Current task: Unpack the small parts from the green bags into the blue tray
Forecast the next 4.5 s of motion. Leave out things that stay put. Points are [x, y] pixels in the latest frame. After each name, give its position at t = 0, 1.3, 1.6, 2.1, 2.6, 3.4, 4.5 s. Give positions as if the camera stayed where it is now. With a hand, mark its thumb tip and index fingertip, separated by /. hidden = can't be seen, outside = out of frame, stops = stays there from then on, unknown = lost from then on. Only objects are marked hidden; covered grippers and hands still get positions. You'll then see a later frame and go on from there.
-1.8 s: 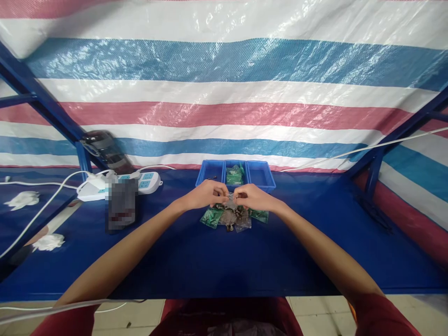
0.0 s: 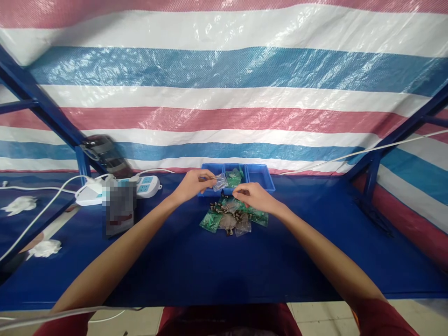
small clear plastic bag: [220, 182] [259, 183] stops
left hand: [219, 182]/[216, 183] [225, 202]/[224, 202] [226, 201]/[225, 202] [230, 195]/[229, 198] [228, 189]/[228, 192] stops
right hand: [234, 195]/[233, 199] [237, 216]/[228, 206] [235, 210]/[231, 210] [234, 190]/[235, 196] stops

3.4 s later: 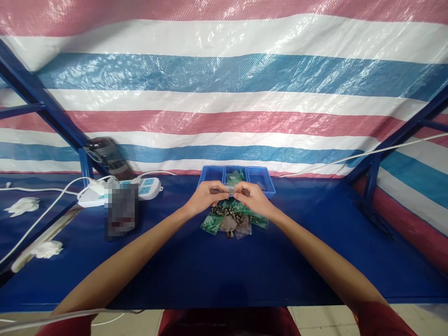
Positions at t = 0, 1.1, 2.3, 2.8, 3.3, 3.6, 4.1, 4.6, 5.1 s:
right hand: [234, 195]/[236, 196] [233, 192]/[235, 199] [234, 192]/[236, 199] [232, 197]/[238, 205] [233, 195]/[242, 205] [233, 196]/[243, 206] [233, 197]/[238, 207] [236, 195]/[247, 203] [237, 192]/[249, 201]

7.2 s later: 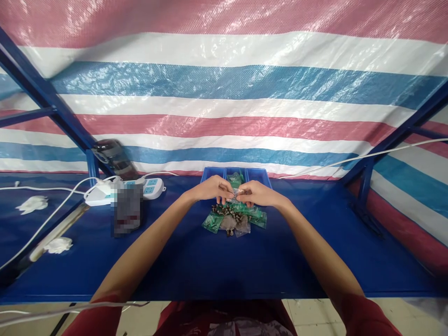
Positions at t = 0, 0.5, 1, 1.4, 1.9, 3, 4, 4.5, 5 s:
small clear plastic bag: [234, 196] [234, 194] [236, 192] [234, 192] [235, 191] [233, 187] [231, 192] [233, 186] [232, 185]
left hand: [236, 197]/[234, 199] [235, 194]/[233, 196] [236, 190]/[235, 195] [236, 191]/[235, 193] [237, 193]/[235, 196] [234, 185]/[233, 189] [232, 190]/[232, 191] [230, 186]/[231, 186] [228, 181]/[230, 183]
right hand: [236, 199]/[241, 202] [234, 197]/[241, 200] [237, 193]/[243, 197] [236, 194]/[242, 195] [239, 194]/[244, 198] [235, 186]/[241, 190] [234, 191]/[238, 197] [237, 177]/[234, 193] [231, 194]/[235, 194]

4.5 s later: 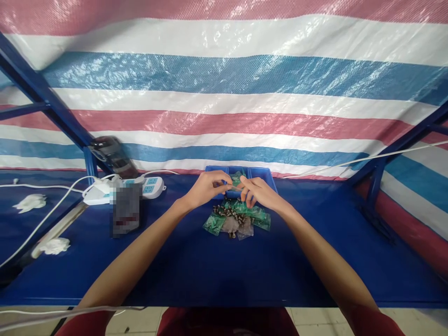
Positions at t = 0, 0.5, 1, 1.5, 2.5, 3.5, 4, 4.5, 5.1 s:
small clear plastic bag: [236, 188] [235, 186] [237, 192] [236, 194] [237, 199] [236, 197] stops
left hand: [232, 187]/[233, 187] [231, 182]/[232, 184] [235, 190]/[234, 191] [231, 195]/[231, 197] [235, 200]/[235, 199] stops
right hand: [240, 178]/[237, 195] [234, 195]/[238, 195] [236, 190]/[239, 196] [242, 194]/[242, 198] [240, 199]/[239, 201] [238, 200]/[237, 202] [238, 200]/[238, 203] [239, 201]/[240, 206] [239, 200]/[238, 202]

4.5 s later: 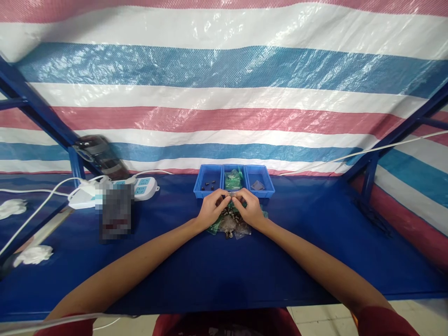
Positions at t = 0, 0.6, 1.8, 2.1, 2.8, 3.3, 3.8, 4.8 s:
small clear plastic bag: [231, 195] [232, 193] [239, 186] [258, 172] [258, 182] stops
small dark part: hidden hidden hidden hidden hidden hidden [230, 204] [231, 189]
left hand: [229, 198]/[230, 199] [229, 198]/[229, 198] [227, 196]/[226, 193] stops
right hand: [235, 198]/[236, 204] [235, 198]/[234, 200] [240, 186]/[243, 192] [256, 173]/[255, 173] [231, 215]/[232, 216] [229, 214]/[233, 212] [232, 207]/[232, 208] [238, 185]/[233, 185]

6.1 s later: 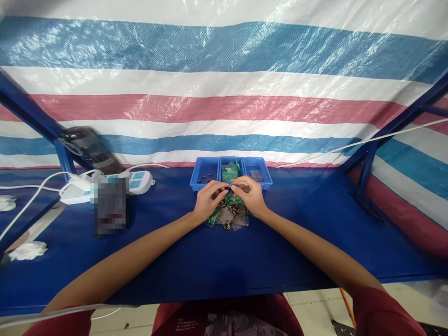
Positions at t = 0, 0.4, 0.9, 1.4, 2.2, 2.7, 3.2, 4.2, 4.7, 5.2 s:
right hand: [233, 187]/[234, 186] [232, 189]/[232, 190] [232, 192]/[231, 190] [233, 191]/[231, 190] [233, 192]/[231, 191] [232, 192]/[230, 192] [233, 191]/[234, 195] [232, 192]/[229, 190] stops

